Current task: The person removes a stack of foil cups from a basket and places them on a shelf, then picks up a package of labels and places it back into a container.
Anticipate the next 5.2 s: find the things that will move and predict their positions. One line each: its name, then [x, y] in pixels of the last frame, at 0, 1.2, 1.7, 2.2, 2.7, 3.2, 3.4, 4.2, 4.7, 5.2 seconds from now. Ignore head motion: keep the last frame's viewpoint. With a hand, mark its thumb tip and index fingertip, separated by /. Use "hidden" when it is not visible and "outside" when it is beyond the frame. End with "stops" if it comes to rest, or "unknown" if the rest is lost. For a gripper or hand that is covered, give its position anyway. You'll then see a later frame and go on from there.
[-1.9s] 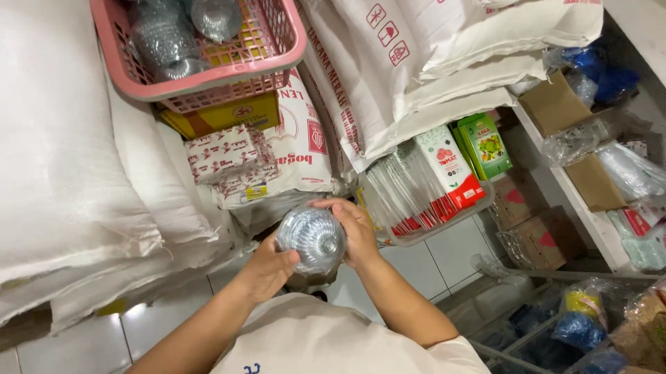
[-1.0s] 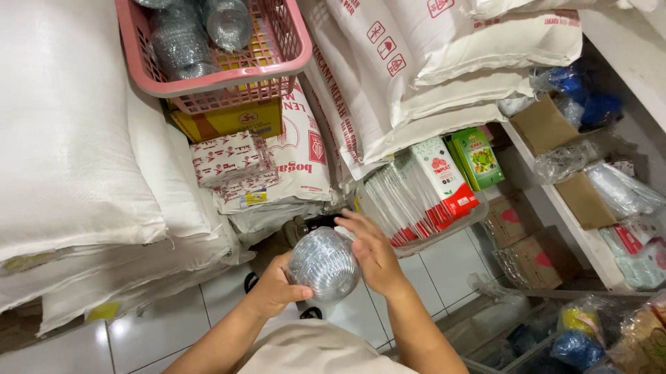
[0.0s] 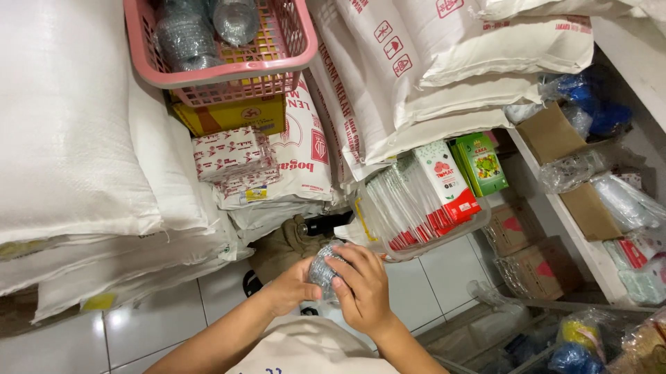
wrapped stack of foil cups: [328, 270] [388, 204] [524, 184] [621, 206] [647, 201] outside outside outside outside outside
left hand: [322, 292]/[335, 263] [355, 220]/[369, 223] [411, 203]/[417, 207] [484, 216]/[478, 214] [495, 206]/[491, 205] [563, 182]/[542, 178] [597, 178]/[573, 176] outside outside outside
right hand: [337, 278]/[331, 260] [391, 223]/[400, 206] [439, 219]/[449, 195] [530, 215]/[517, 201] [550, 212]/[535, 194] [574, 209]/[613, 171] [620, 196]/[650, 162] outside outside outside

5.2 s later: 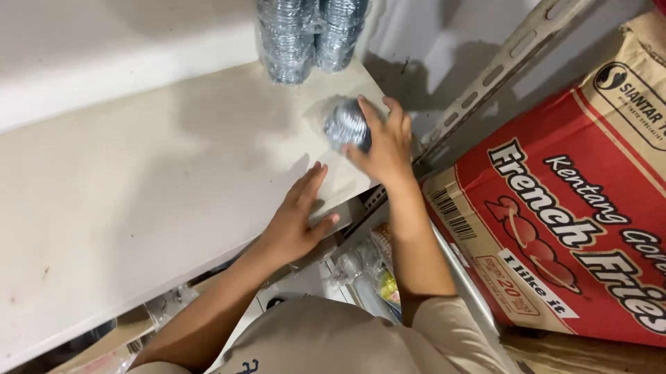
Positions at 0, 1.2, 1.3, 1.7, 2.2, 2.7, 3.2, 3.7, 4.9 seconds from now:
wrapped stack of foil cups: [348, 125] [426, 76] [426, 76] hidden hidden hidden hidden hidden hidden
left hand: [336, 218]/[324, 166] [306, 336]/[306, 328] [325, 363]/[327, 355] outside outside outside outside outside outside
right hand: [350, 152]/[363, 100] [325, 290]/[317, 288] [331, 319]/[320, 316] outside outside outside outside outside outside

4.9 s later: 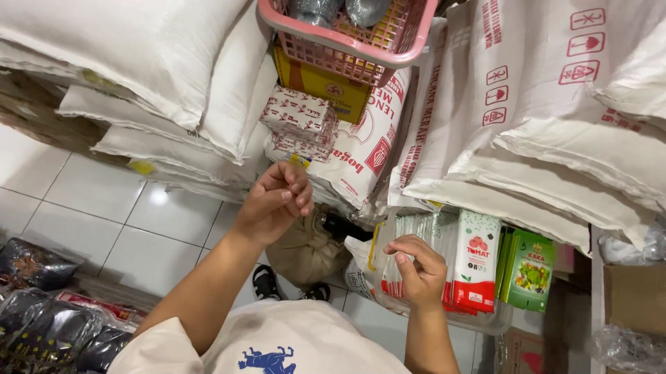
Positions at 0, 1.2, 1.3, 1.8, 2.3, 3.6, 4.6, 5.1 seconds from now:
wrapped stack of foil cups: [312, 7] outside outside outside [358, 43] [390, 261] [425, 295] [478, 322]
left hand: [288, 196]/[287, 186] outside outside outside [343, 50]/[382, 81] [352, 284]/[367, 263] [401, 269]/[417, 269] [445, 306]/[447, 289]
right hand: [396, 255]/[391, 247] outside outside outside [353, 116]/[433, 79] [352, 284]/[369, 256] [438, 325]/[440, 296] [477, 321]/[470, 302]

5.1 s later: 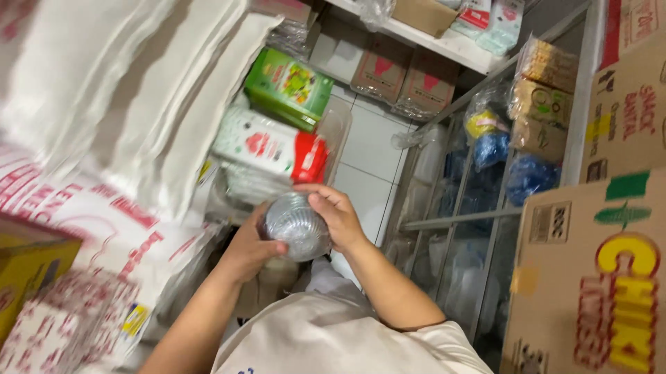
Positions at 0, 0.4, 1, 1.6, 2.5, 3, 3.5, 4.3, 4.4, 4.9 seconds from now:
wrapped stack of foil cups: [297, 225] [368, 127] outside outside outside outside outside hidden hidden hidden
left hand: [282, 248]/[285, 206] [342, 143]/[347, 128] [409, 7]/[406, 13] outside outside outside outside outside outside [366, 39]/[359, 40]
right hand: [312, 197]/[297, 192] [371, 105]/[352, 109] outside outside outside outside outside outside outside outside

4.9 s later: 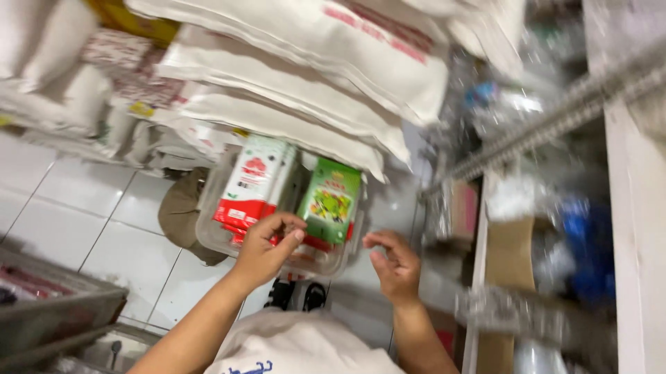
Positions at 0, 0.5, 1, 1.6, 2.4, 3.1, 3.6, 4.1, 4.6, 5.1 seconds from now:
left hand: [302, 233]/[304, 226] [274, 205]/[276, 199] [189, 143]/[194, 140] [130, 111]/[138, 114] [98, 61]/[107, 64] outside outside outside outside outside
right hand: [372, 251]/[371, 235] [323, 197]/[317, 186] [261, 142]/[260, 133] [186, 107]/[182, 96] [162, 65]/[157, 54] outside outside outside outside outside

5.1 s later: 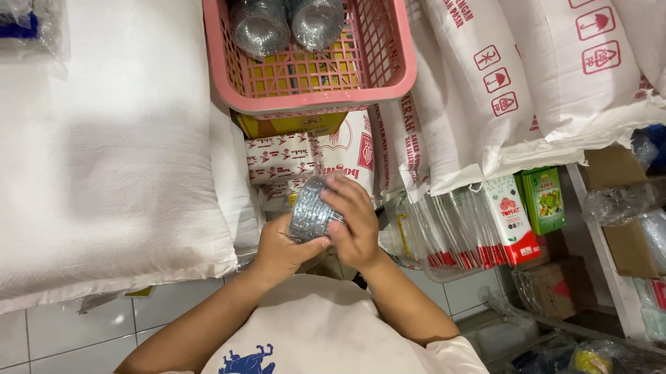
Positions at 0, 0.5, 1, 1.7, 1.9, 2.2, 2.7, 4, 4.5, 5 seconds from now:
wrapped stack of foil cups: [316, 211] [323, 224] [375, 249] [468, 288] [488, 296] [504, 315] [504, 324] [587, 286] [599, 274] [642, 265]
left hand: [323, 241]/[320, 224] [320, 256]/[320, 234] [380, 288]/[368, 229] [469, 320]/[456, 272] [491, 325]/[475, 275] [511, 326]/[496, 288] [537, 335]/[519, 309] [607, 290]/[578, 268] [622, 277]/[591, 259] [642, 247]/[613, 247]
right hand: [335, 220]/[322, 195] [329, 269]/[325, 238] [407, 242]/[395, 207] [521, 321]/[507, 283] [565, 321]/[519, 272] [564, 337]/[535, 289] [553, 331]/[534, 302] [648, 292]/[628, 269] [649, 275]/[636, 258] outside

